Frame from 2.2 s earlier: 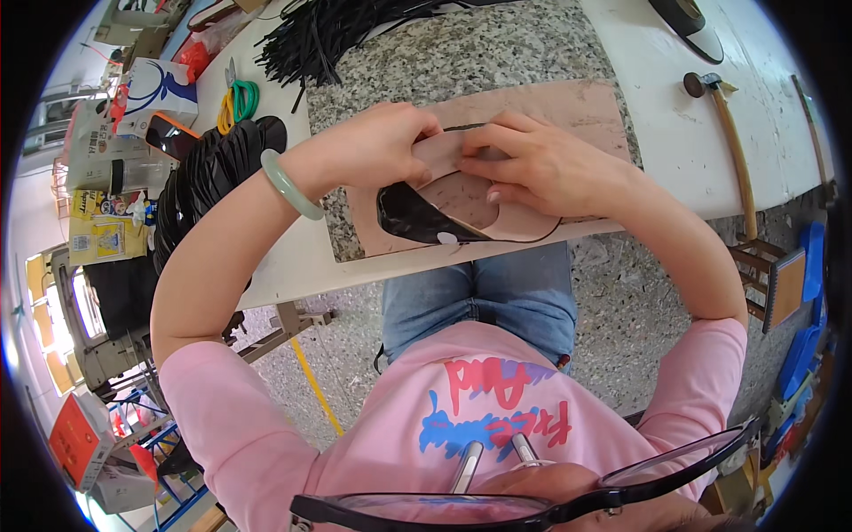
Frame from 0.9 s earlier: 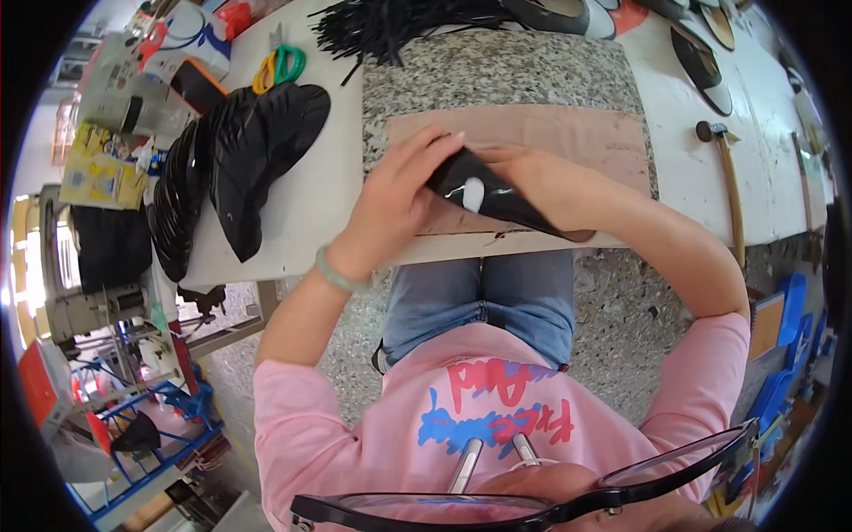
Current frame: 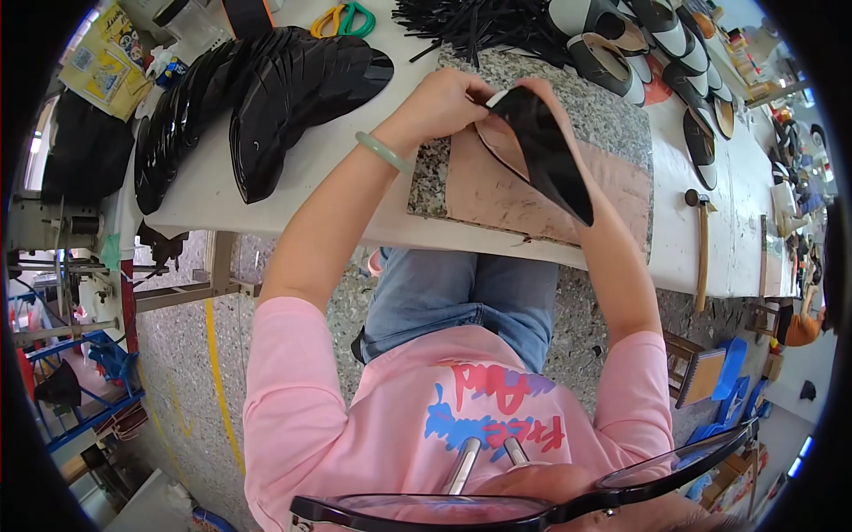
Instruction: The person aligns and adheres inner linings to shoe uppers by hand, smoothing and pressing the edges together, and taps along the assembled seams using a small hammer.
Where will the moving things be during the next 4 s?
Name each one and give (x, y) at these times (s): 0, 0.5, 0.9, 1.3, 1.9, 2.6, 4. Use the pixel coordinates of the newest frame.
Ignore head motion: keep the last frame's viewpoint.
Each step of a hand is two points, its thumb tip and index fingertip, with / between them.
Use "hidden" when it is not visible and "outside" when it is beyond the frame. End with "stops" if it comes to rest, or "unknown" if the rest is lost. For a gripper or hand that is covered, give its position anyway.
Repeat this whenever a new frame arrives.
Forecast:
black patent shoe upper with beige lining: (539, 149) (582, 161) (602, 137) (598, 132) (571, 167) (558, 142) (585, 159)
small wooden-handled hammer: (703, 242) (703, 242) (703, 242) (703, 242) (703, 242) (698, 207) (619, 193)
left hand: (483, 117)/(495, 104) (534, 81)/(574, 103) (575, 156)/(582, 161) (572, 148)/(575, 158) (524, 155)/(531, 128) (536, 107)/(519, 97) (537, 139)/(549, 126)
right hand: (506, 113)/(505, 89) (617, 126)/(602, 97) (616, 148)/(597, 162) (593, 163)/(586, 165) (502, 224)/(512, 169) (686, 219)/(698, 209) (597, 207)/(596, 168)

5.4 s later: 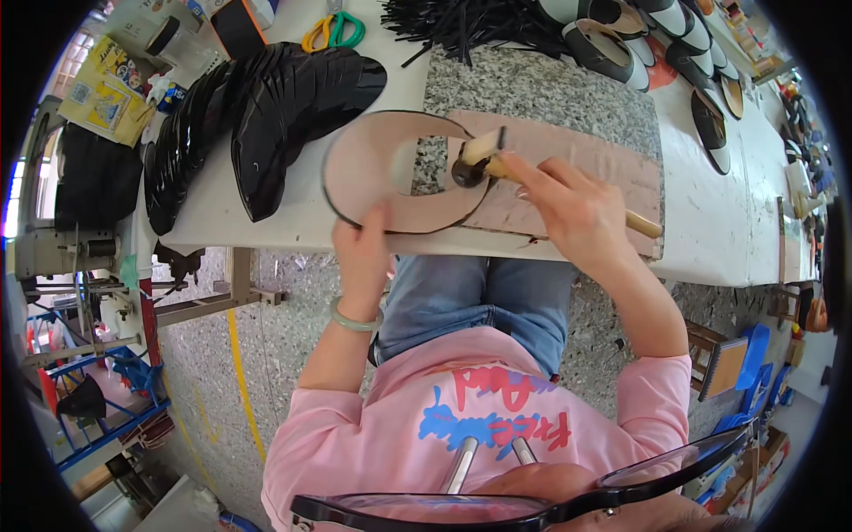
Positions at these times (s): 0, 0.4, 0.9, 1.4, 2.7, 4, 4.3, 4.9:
black patent shoe upper with beige lining: (399, 170) (419, 176) (334, 204) hidden hidden hidden hidden hidden
small wooden-handled hammer: (546, 184) (505, 207) (580, 160) (697, 211) (702, 228) hidden hidden (721, 230)
black and gray shoe upper with white toe and tan lining: (586, 11) (586, 11) (586, 11) (586, 11) (586, 11) (574, 73) (564, 102) (530, 105)
gray shoe upper with white toe: (606, 53) (606, 53) (606, 53) (606, 53) (606, 53) (656, 114) (677, 165) (686, 120)
left hand: (383, 200)/(385, 195) (400, 212)/(395, 196) (281, 241)/(295, 204) (236, 155)/(210, 138) (808, 333)/(817, 289) (575, 47)/(574, 49) (557, 68)/(558, 68) (484, 63)/(500, 54)
right hand: (538, 197)/(504, 162) (510, 209)/(475, 175) (579, 199)/(584, 146) (689, 220)/(706, 197) (702, 215)/(710, 207) (687, 119)/(682, 104) (735, 186)/(728, 174) (643, 130)/(632, 119)

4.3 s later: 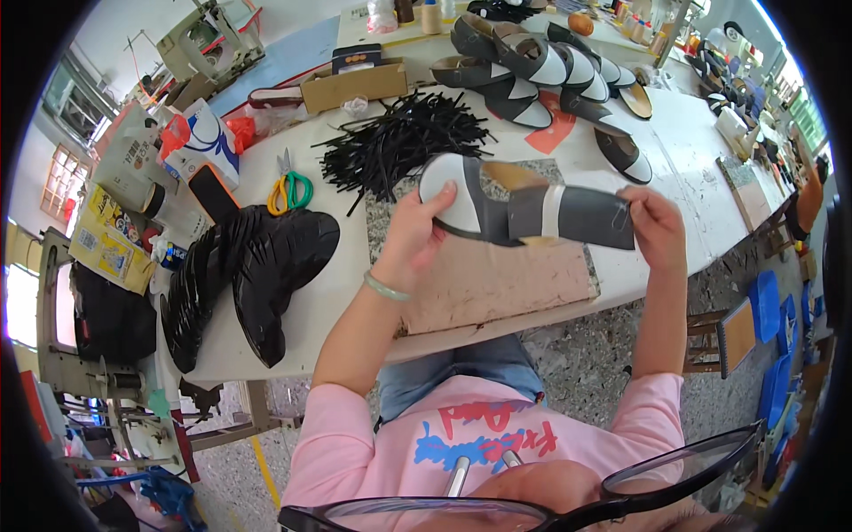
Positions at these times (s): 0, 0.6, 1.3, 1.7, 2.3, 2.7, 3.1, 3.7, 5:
black and gray shoe upper with white toe and tan lining: (477, 202) (449, 218) (486, 284) (470, 269) (474, 261) (465, 217) (459, 224) (457, 240) (466, 298)
gray shoe upper with white toe: (572, 217) (584, 161) stops
left hand: (451, 188)/(455, 184) (397, 208)/(408, 193) (439, 283)/(433, 266) (412, 241)/(414, 249) (441, 273)/(448, 259) (457, 289)/(461, 283) (441, 302)/(443, 275) (446, 286)/(436, 271) (454, 291)/(466, 267)
right hand: (627, 204)/(618, 198) (542, 198)/(533, 191) (447, 288)/(446, 290) (447, 276)/(443, 271) (525, 194)/(478, 195) (475, 235)/(473, 209) (495, 268)/(489, 264) (467, 283)/(479, 271) (515, 288)/(508, 272)

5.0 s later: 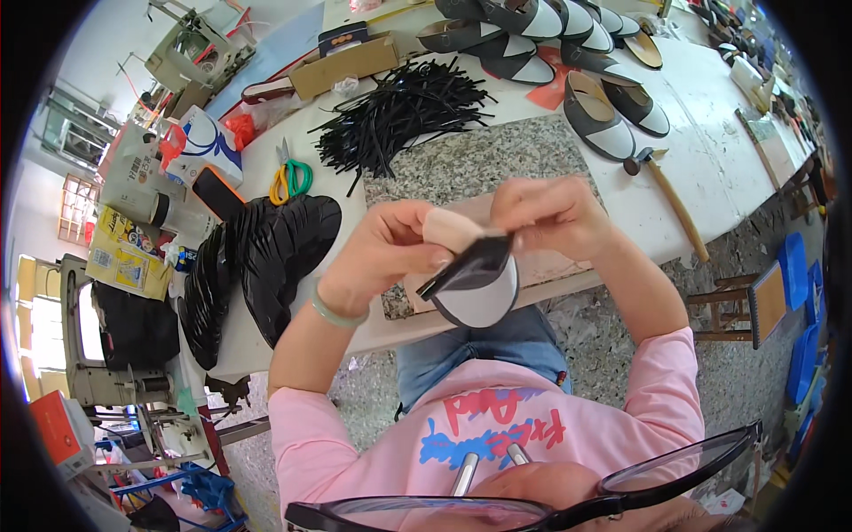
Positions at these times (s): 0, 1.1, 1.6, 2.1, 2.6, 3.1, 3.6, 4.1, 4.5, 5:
black and gray shoe upper with white toe and tan lining: (471, 269) (485, 192) (462, 195) (436, 193) (418, 209) (421, 217) (442, 196) (474, 220) (479, 235) (484, 247)
left hand: (442, 263)/(456, 235) (471, 232)/(464, 231) (454, 231)/(447, 226) (441, 234)/(438, 230) (429, 248)/(428, 239) (413, 238)/(400, 235) (347, 139)/(354, 130) (455, 230)/(448, 220) (446, 242)/(436, 239) (461, 235)/(466, 223)
right hand: (513, 256)/(502, 237) (525, 251)/(502, 238) (508, 250)/(485, 236) (489, 255)/(472, 238) (472, 250)/(457, 241) (451, 245)/(441, 238) (473, 212)/(463, 218) (499, 219)/(484, 207) (521, 235)/(513, 236) (507, 229)/(519, 222)

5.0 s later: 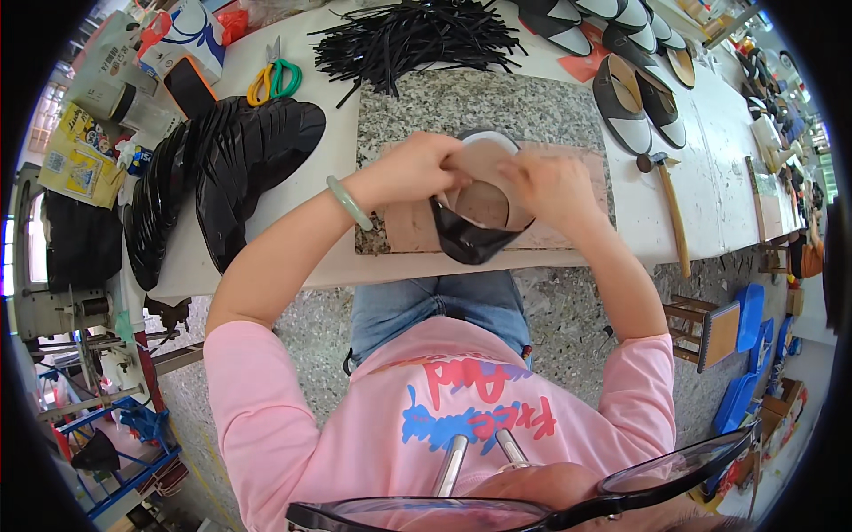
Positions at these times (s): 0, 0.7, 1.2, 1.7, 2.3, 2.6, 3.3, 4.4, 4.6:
left hand: (461, 178)/(468, 166) (484, 183)/(465, 178) (470, 179)/(443, 172) (457, 188)/(456, 166) (477, 180)/(485, 164) (476, 171)/(473, 157) (459, 180)/(461, 150) (453, 164)/(441, 157) (454, 163)/(443, 153)
right hand: (510, 184)/(524, 181) (514, 196)/(520, 178) (521, 216)/(499, 188) (499, 180)/(486, 129) (508, 179)/(510, 160) (504, 177)/(506, 152) (515, 147)/(518, 112) (491, 165)/(493, 147) (509, 152)/(506, 131)

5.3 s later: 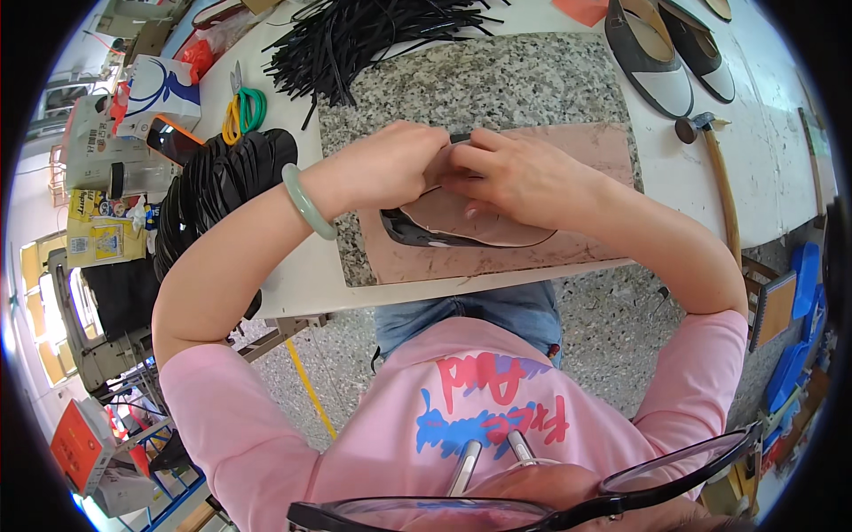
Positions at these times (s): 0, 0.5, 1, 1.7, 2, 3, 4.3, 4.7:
black and gray shoe upper with white toe and tan lining: (463, 206) (465, 201) (448, 191) (471, 141) (469, 141) (483, 157) (488, 168) (471, 175)
left hand: (420, 175)/(428, 162) (405, 178)/(404, 145) (381, 170)/(399, 123) (395, 113)/(403, 82) (400, 118)/(404, 84) (400, 132)/(418, 97) (410, 134)/(427, 99) (406, 136)/(428, 105)
right hand: (475, 214)/(459, 188) (472, 217)/(447, 193) (479, 215)/(443, 189) (434, 146)/(418, 117) (443, 148)/(425, 122) (455, 149)/(466, 119) (426, 143)/(440, 115) (438, 161)/(450, 140)

